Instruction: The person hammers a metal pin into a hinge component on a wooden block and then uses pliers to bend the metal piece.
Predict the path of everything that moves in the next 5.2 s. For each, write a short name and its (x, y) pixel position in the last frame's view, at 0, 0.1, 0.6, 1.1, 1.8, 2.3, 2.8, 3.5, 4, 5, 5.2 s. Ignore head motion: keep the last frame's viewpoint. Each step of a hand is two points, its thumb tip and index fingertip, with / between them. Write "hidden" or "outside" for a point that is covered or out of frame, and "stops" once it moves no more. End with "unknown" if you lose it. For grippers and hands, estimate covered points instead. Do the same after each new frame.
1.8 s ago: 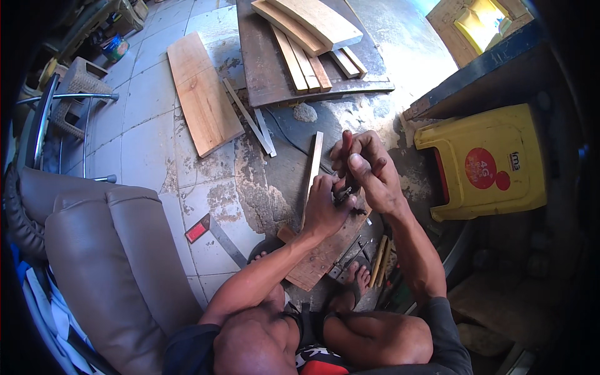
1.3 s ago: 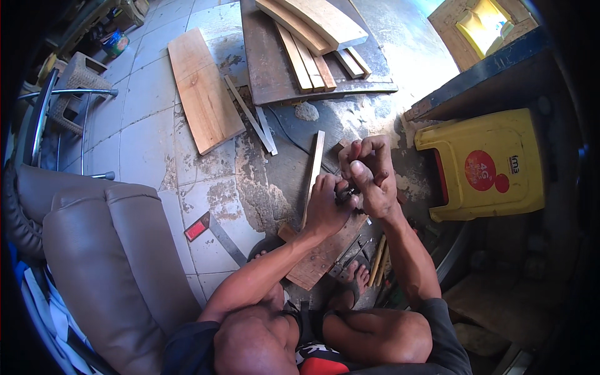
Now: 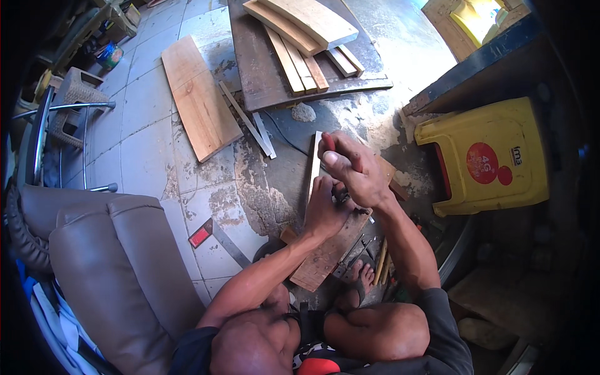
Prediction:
red-handled pliers: (334, 164) (333, 164) (404, 212) (413, 203) (353, 173) (357, 175) (348, 179) (410, 239) (404, 262) (379, 187) (377, 185)
left hand: (354, 199)/(339, 184) (353, 199)/(338, 184) (342, 208)/(333, 180) (279, 227)/(280, 220) (291, 233)/(292, 227) (295, 229)/(295, 223) (294, 233)/(294, 227) (288, 227)/(289, 222) (303, 217)/(303, 212) (305, 229)/(305, 222) (312, 234)/(312, 227)
right hand: (324, 156)/(326, 156) (326, 160)/(332, 161) (414, 211)/(405, 204) (438, 184)/(419, 178) (360, 174)/(354, 177) (352, 176)/(351, 171) (346, 181)/(343, 175) (446, 234)/(441, 220) (416, 255)/(420, 252) (412, 179)/(380, 187) (405, 175)/(383, 181)

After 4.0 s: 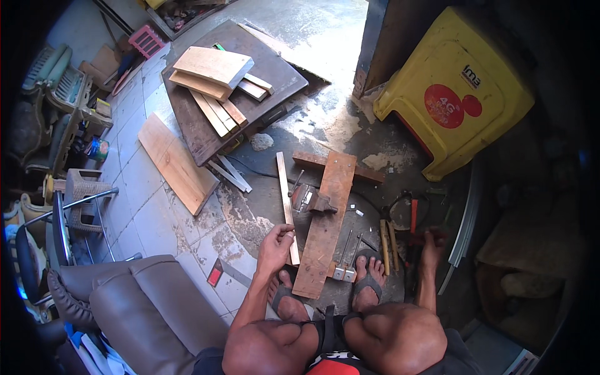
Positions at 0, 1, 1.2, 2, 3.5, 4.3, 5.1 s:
red-handled pliers: (417, 241) (293, 190) (291, 188) (294, 182) (264, 228) (238, 224) (257, 194)
orange-handled claw hammer: (413, 216) (413, 216) (413, 216) (413, 216) (415, 211) (312, 207) (319, 216)
left hand: (290, 233)/(291, 228) (292, 243)/(292, 236) (300, 246)/(300, 239) (294, 252)/(297, 248) (247, 210)/(254, 205) (209, 214)/(216, 209) (231, 179)/(240, 177)
right hand: (427, 230)/(430, 224) (314, 170)/(306, 188) (307, 169)/(307, 180) (310, 166)/(285, 158) (414, 218)/(423, 212) (343, 221)/(328, 194) (346, 234)/(336, 205)

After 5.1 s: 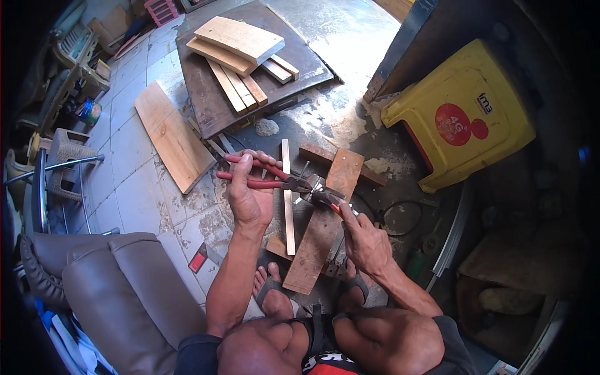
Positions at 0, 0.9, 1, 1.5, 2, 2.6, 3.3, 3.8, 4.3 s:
red-handled pliers: (270, 177) (271, 179) (269, 180) (269, 179) (255, 190) (258, 208) (251, 222) stops
orange-handled claw hammer: (335, 207) (340, 204) (341, 203) (343, 204) (331, 194) (409, 221) (404, 229) stops
thin metal vise handle: (305, 169) (305, 169) (305, 169) (305, 169) (305, 169) (305, 169) (296, 168) (304, 175) (297, 179)
left hand: (245, 157)/(254, 157) (255, 159)/(257, 155) (256, 160)/(257, 156) (256, 159)/(257, 155) (236, 174)/(238, 171) (258, 193)/(258, 191) (304, 163)/(291, 168) (317, 150)/(312, 170) (298, 171)/(303, 173)
right hand: (347, 231)/(344, 201) (350, 225)/(348, 196) (350, 224)/(349, 194) (346, 221)/(346, 195) (347, 217)/(338, 187) (399, 224)/(408, 212) (340, 217)/(342, 202) (333, 210)/(341, 205) (331, 212)/(339, 206)

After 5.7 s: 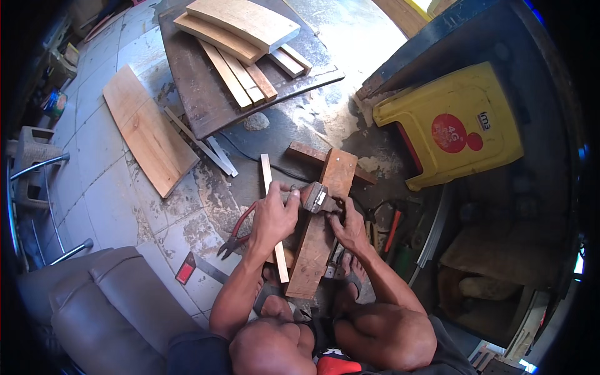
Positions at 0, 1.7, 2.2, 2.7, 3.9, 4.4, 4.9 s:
orange-handled claw hammer: (394, 226) (394, 226) (394, 226) (394, 226) (391, 219) (393, 215) (354, 225)
small metal hinge piece: (320, 198) (315, 195) (314, 201) (311, 225) (302, 202) (323, 208) (320, 206)
thin metal vise handle: (293, 190) (296, 166) (290, 169) (290, 182) stops
left hand: (295, 188)/(289, 191) (292, 166)/(288, 166) (286, 174)/(283, 181) (291, 211)/(294, 204) (298, 205)/(291, 195) (316, 213)/(317, 212) (314, 209)/(318, 208)
right hand: (331, 214)/(337, 195) (319, 205)/(318, 187) (315, 212)/(315, 193) (312, 237)/(314, 213) (382, 233)/(388, 224) (384, 229)/(387, 221) (355, 241)/(362, 221)

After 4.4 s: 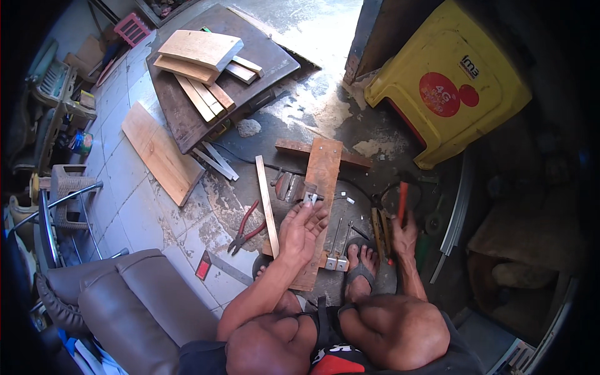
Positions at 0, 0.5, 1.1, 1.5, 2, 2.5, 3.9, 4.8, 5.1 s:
orange-handled claw hammer: (403, 200) (342, 212) (334, 210) (340, 209) (333, 209) (338, 210) (355, 195) (356, 187) (356, 188)
small metal hinge piece: (310, 199) (307, 197) (307, 200) (310, 196) (307, 199) (313, 198) (317, 204) (332, 212) (328, 210)
left hand: (307, 204)/(309, 204) (305, 201)/(309, 200) (306, 202)/(312, 198) (306, 200)/(313, 198) (306, 201)/(313, 197) (309, 200)/(317, 201) (316, 209)/(315, 210) (326, 215)/(328, 208) (325, 214)/(327, 210)
right hand: (395, 216)/(399, 208) (352, 230)/(351, 208) (349, 227)/(345, 206) (350, 228)/(344, 206) (350, 228)/(344, 206) (351, 226)/(347, 205) (348, 219)/(350, 209) (335, 208)/(336, 208) (334, 206)/(332, 205)

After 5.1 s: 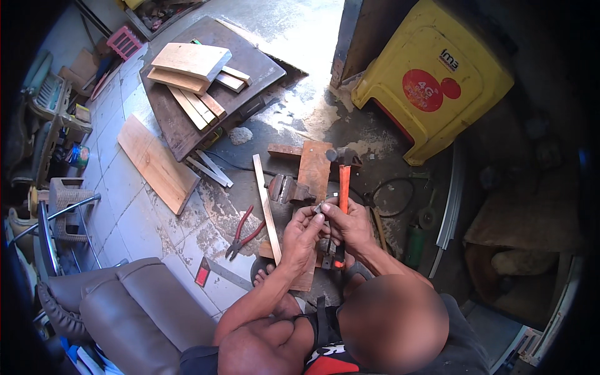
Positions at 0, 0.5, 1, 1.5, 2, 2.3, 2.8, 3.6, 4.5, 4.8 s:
orange-handled claw hammer: (344, 185) (333, 191) (340, 214) (339, 212) (334, 206) (331, 208) (342, 197) (329, 207) (335, 204) (337, 203)
small metal hinge piece: (320, 209) (310, 204) (301, 200) stops
left hand: (317, 213)/(319, 210) (305, 206)/(311, 207) (297, 200)/(300, 202) (297, 200)/(301, 202) (298, 200)/(300, 201) (298, 199)/(301, 200) (299, 203)/(302, 202) (301, 202)/(300, 201) (300, 207)/(296, 207) (299, 208)/(296, 208)
right hand: (324, 205)/(323, 204) (315, 208)/(314, 211) (342, 229)/(344, 210) (342, 229)/(344, 206) (341, 226)/(341, 203) (344, 226)/(342, 204) (348, 220)/(349, 203) (337, 224)/(338, 207) (342, 223)/(343, 209) (343, 222)/(343, 209)

